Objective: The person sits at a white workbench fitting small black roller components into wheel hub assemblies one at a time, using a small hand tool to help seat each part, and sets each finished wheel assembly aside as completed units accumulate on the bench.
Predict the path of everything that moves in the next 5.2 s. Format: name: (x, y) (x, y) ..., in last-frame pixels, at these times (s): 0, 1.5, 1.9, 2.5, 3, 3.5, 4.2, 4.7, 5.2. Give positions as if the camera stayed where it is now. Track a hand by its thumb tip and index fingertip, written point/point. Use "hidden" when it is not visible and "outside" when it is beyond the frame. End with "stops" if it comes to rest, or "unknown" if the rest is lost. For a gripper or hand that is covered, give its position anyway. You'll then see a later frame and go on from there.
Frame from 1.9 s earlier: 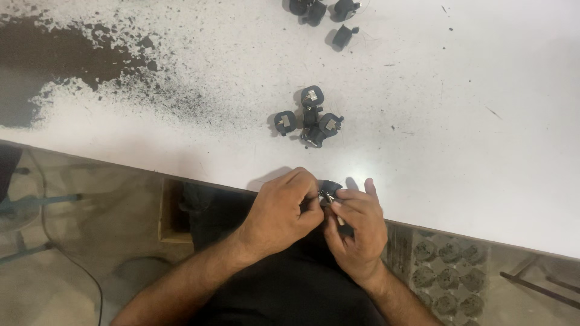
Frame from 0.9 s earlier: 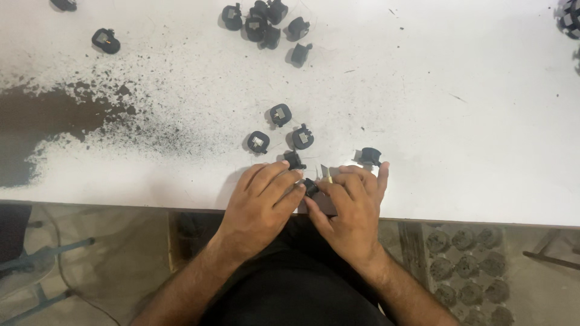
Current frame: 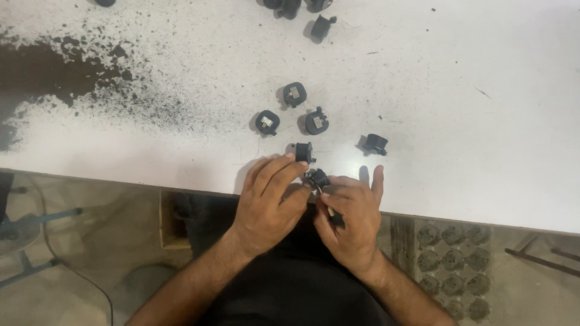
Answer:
small hand tool with cream handle: (327, 205) (360, 196) (353, 173) (357, 189) (362, 185) (361, 189) (340, 232) (342, 223) (371, 200)
black roller assembly: (316, 179) (326, 180) (334, 188) (332, 202) (332, 196) (329, 201) (325, 198) (329, 196) (411, 160)
black roller assembly: (304, 152) (304, 152) (304, 152) (304, 152) (304, 152) (304, 152) (304, 152) (304, 152) (311, 165)
left hand: (308, 191)/(307, 190) (306, 198)/(301, 186) (322, 196)/(315, 173) (333, 214)/(326, 188) (328, 206)/(330, 204) (330, 207)/(329, 201) (320, 216)/(314, 212) (327, 219)/(322, 214) (346, 194)/(338, 173)
right hand: (319, 201)/(325, 197) (353, 205)/(347, 201) (334, 203)/(345, 181) (337, 218)/(350, 198) (340, 213)/(355, 193) (342, 220)/(354, 201) (332, 228)/(340, 227) (337, 225)/(342, 222) (369, 222)/(363, 208)

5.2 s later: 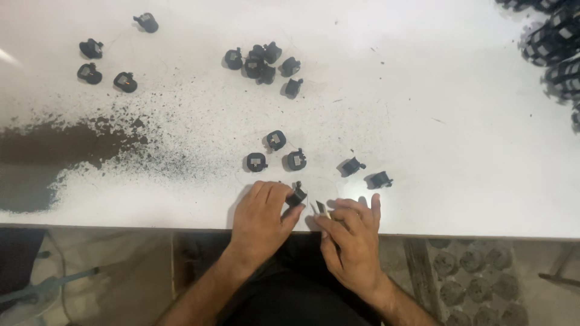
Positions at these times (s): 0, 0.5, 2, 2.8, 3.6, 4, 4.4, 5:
small hand tool with cream handle: (324, 211) (312, 201) (311, 227) (304, 224) (319, 188) (322, 193) (323, 195) (325, 197)
black roller assembly: (295, 196) (304, 212) (306, 210) (305, 207) (302, 205) (305, 208) stops
left hand: (302, 208)/(291, 190) (279, 230)/(275, 199) (295, 219)/(294, 216) (289, 213)/(287, 209) (299, 206)/(290, 197) (289, 211)/(287, 200) (294, 213)/(292, 206) (295, 218)/(294, 214)
right hand: (325, 231)/(317, 218) (302, 227)/(305, 206) (307, 227)/(309, 221) (303, 228)/(303, 224) (305, 221)/(313, 197) (309, 217)/(318, 200) (309, 217)/(319, 203) (314, 222)/(322, 207)

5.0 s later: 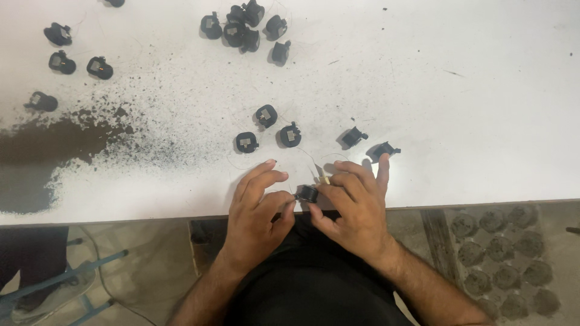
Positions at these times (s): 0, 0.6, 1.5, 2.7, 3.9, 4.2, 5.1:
small hand tool with cream handle: (324, 177) (324, 178) (327, 180) (304, 217) (322, 175) (306, 176) (301, 174)
black roller assembly: (306, 193) (306, 194) (309, 194) (309, 192) (339, 137) stops
black roller assembly: (289, 136) (289, 136) (289, 136) (289, 136) (298, 170) (298, 183) (296, 186)
left hand: (291, 204)/(288, 200) (290, 198)/(287, 191) (300, 199)/(298, 192) (284, 201)/(282, 194) (301, 175)/(288, 164) (296, 195)/(278, 208) (275, 203)/(274, 191)
right hand: (313, 205)/(320, 189) (311, 204)/(320, 189) (316, 208)/(323, 193) (300, 217)/(300, 210) (312, 208)/(316, 186) (298, 199)/(299, 184) (288, 203)/(294, 184)

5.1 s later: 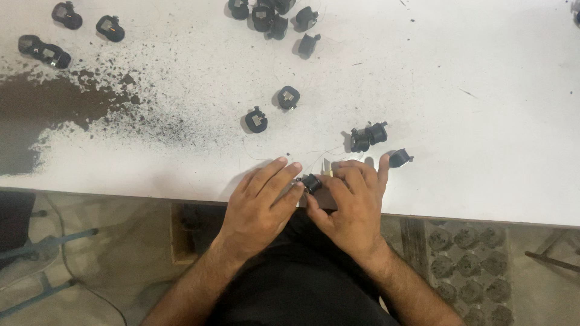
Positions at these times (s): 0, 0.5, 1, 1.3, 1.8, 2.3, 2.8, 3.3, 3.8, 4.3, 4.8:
small hand tool with cream handle: (328, 170) (313, 208) (312, 207) (311, 207) (309, 206) (298, 204) (323, 171) (326, 179) stops
black roller assembly: (311, 183) (307, 185) (302, 183) (302, 183) (301, 182) (297, 184) (302, 185) (305, 191) (304, 189) (305, 192) (306, 195)
left hand: (300, 197)/(302, 184) (291, 195)/(290, 186) (291, 197)/(289, 191) (291, 196)/(291, 192) (289, 192)/(287, 186) (280, 195)/(280, 189) (293, 183)/(283, 176) (303, 182)/(304, 180) (292, 199)/(290, 194) (295, 197)/(295, 194) (300, 193)/(296, 187)
right hand: (309, 198)/(320, 180) (309, 209)/(315, 203) (307, 207)/(309, 203) (306, 205)/(308, 200) (305, 202)/(308, 199) (297, 203)/(296, 205) (313, 198)/(314, 180) (308, 205)/(317, 184) (309, 204)/(320, 186) (313, 206)/(322, 187) (311, 211)/(320, 192)

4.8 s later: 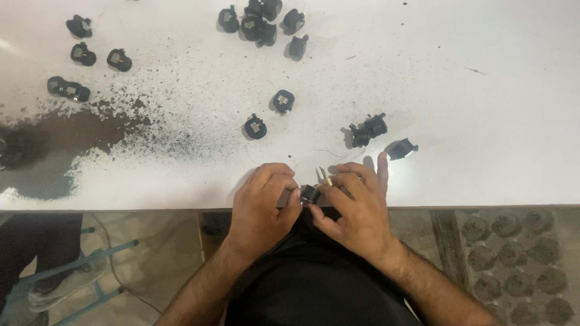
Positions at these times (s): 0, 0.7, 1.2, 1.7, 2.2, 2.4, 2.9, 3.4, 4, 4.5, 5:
small hand tool with cream handle: (326, 178) (310, 215) (318, 207) (339, 201) (327, 179) (325, 182) (332, 182) (324, 220) (322, 217) (324, 225) (319, 219)
black roller assembly: (309, 194) (314, 188) (323, 183) (365, 154) stops
black roller assembly: (255, 128) (255, 128) (255, 128) (260, 133) (310, 195) (313, 197) (313, 196) (313, 195) (313, 193) (310, 192) (307, 191)
left hand: (297, 192)/(292, 187) (290, 202)/(281, 199) (298, 201)/(289, 197) (265, 146)/(257, 125) (302, 219)/(295, 193) (301, 215)/(304, 197) (300, 223)/(293, 207) (302, 211)/(298, 205) (308, 209)/(306, 205) (302, 206)/(299, 202) (297, 206)/(295, 201)
right hand: (314, 209)/(320, 190) (306, 214)/(307, 209) (313, 205)/(310, 197) (341, 215)/(330, 211) (314, 210)/(315, 189) (312, 213)/(317, 192) (313, 215)/(326, 195) (317, 217)/(320, 213) (316, 217)/(319, 212) (318, 219)/(321, 220) (317, 214)/(315, 215)

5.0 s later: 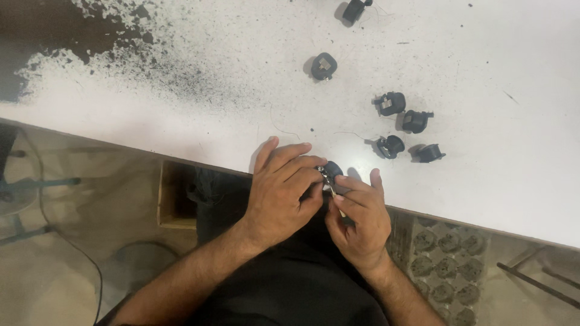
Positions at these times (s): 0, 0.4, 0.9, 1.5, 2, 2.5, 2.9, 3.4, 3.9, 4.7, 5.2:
small hand tool with cream handle: (339, 205) (338, 205) (371, 192) (361, 170) (360, 180) (370, 175) (345, 217) (354, 210) (414, 173) (361, 171) (358, 171)
black roller assembly: (330, 172) (329, 174) (328, 179) (341, 184) (342, 195) (338, 187) (337, 189) (344, 183) (387, 137) stops
black roller assembly: (324, 66) (324, 66) (324, 66) (324, 66) (324, 66) (324, 66) (324, 66) (324, 66) (343, 80) (327, 177) (324, 177)
left hand: (318, 185)/(319, 179) (316, 189)/(316, 183) (316, 193)/(314, 165) (323, 189)/(327, 181) (336, 196)/(339, 188) (323, 198)/(319, 192) (324, 205)/(319, 198) (326, 199)/(325, 189) (364, 91)/(353, 64) (326, 196)/(334, 184) (319, 197)/(321, 186)
right hand: (334, 199)/(339, 200) (334, 200)/(336, 197) (371, 202)/(365, 198) (341, 198)/(353, 183) (343, 210)/(351, 192) (349, 206)/(361, 188) (337, 217)/(344, 210) (346, 206)/(350, 200) (406, 185)/(410, 181) (342, 196)/(352, 181) (333, 198)/(350, 184)

